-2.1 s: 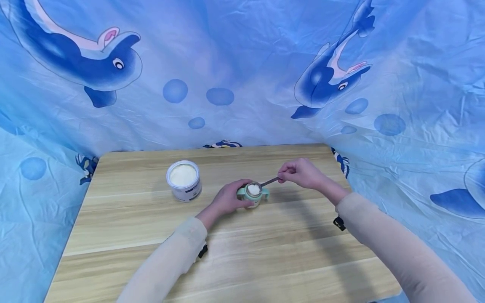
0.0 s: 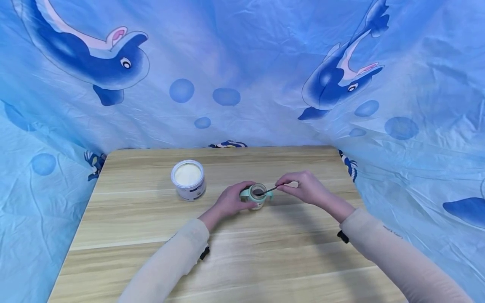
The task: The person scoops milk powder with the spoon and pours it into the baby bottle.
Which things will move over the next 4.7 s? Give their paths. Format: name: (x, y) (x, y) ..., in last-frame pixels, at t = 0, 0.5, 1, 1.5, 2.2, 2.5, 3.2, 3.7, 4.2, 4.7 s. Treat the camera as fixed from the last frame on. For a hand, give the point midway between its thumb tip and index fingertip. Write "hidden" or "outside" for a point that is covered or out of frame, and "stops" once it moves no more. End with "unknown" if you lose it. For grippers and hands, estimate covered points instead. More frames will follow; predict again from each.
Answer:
metal spoon: (271, 189) (271, 191) (271, 189) (271, 190) (276, 183) (275, 177) (227, 167) (207, 164) (201, 164) (199, 164)
left hand: (253, 196) (253, 196) (253, 195) (253, 196) (247, 190) (239, 187) (182, 176) (170, 178) (175, 181) (177, 181)
right hand: (274, 189) (273, 191) (274, 191) (277, 190) (288, 177) (289, 170) (238, 159) (216, 155) (206, 157) (200, 161)

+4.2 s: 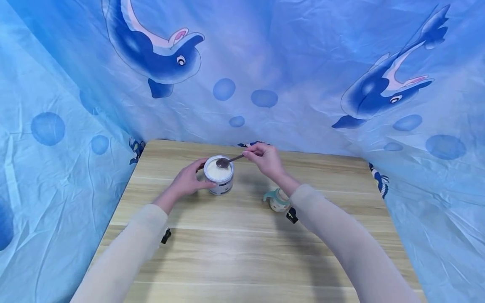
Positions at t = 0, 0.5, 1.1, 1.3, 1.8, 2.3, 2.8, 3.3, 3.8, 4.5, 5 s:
metal spoon: (234, 159) (233, 159) (231, 170) (231, 170) (230, 172) (232, 171) (233, 168) (232, 164) stops
right hand: (240, 153) (234, 156) (234, 166) (234, 167) (234, 169) (238, 165) (239, 161) (238, 159) (239, 157) stops

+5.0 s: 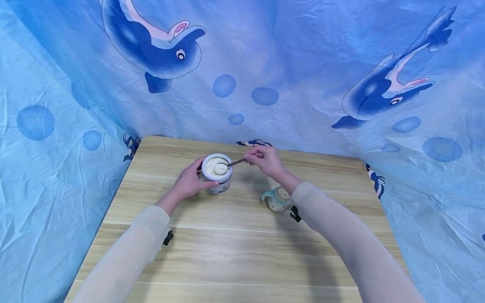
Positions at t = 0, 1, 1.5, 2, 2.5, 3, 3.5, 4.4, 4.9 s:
metal spoon: (234, 163) (238, 158) (247, 156) (264, 155) (290, 163) (309, 171) (312, 179) (304, 190) (302, 188)
left hand: (209, 171) (209, 170) (207, 167) (219, 162) (248, 168) (269, 177) (274, 187) (278, 198) (278, 197)
right hand: (241, 157) (251, 153) (260, 152) (280, 151) (306, 159) (326, 169) (328, 178) (318, 188) (318, 185)

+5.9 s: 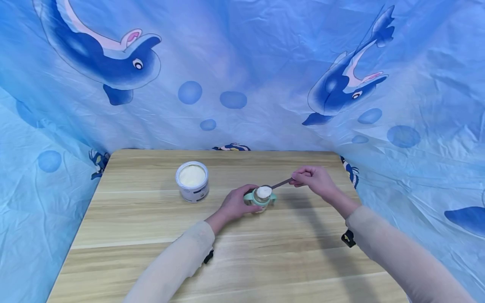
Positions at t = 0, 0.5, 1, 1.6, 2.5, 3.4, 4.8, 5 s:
right hand: (290, 177) (285, 175) (279, 174) (274, 179) (275, 185) (276, 185) (276, 190) (279, 186)

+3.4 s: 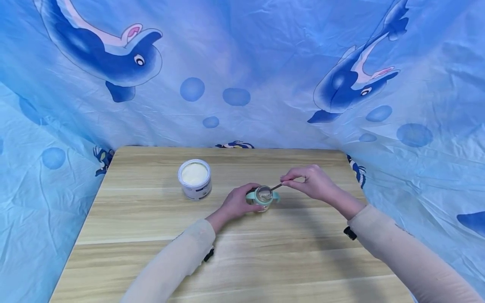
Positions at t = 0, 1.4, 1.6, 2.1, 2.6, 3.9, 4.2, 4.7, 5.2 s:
metal spoon: (275, 188) (276, 190) (276, 188) (285, 181) (270, 167) (209, 163) (208, 163) (202, 170) (197, 176)
left hand: (259, 199) (259, 199) (259, 199) (254, 196) (226, 177) (180, 180) (182, 181) (185, 180) (185, 179)
right hand: (279, 184) (280, 190) (282, 186) (298, 173) (285, 160) (214, 155) (211, 157) (205, 165) (201, 171)

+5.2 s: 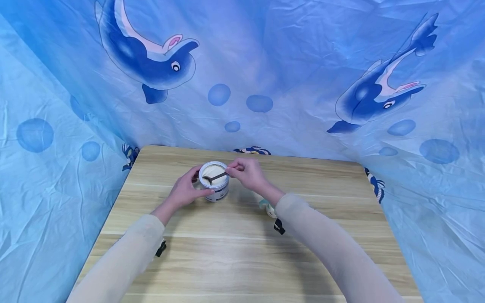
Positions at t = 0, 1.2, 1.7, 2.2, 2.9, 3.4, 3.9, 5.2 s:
metal spoon: (217, 176) (225, 169) (227, 167) (226, 166) (220, 168) (226, 170) (229, 172) (247, 164)
right hand: (222, 172) (235, 162) (234, 160) (229, 158) (224, 157) (233, 160) (237, 163) (259, 157)

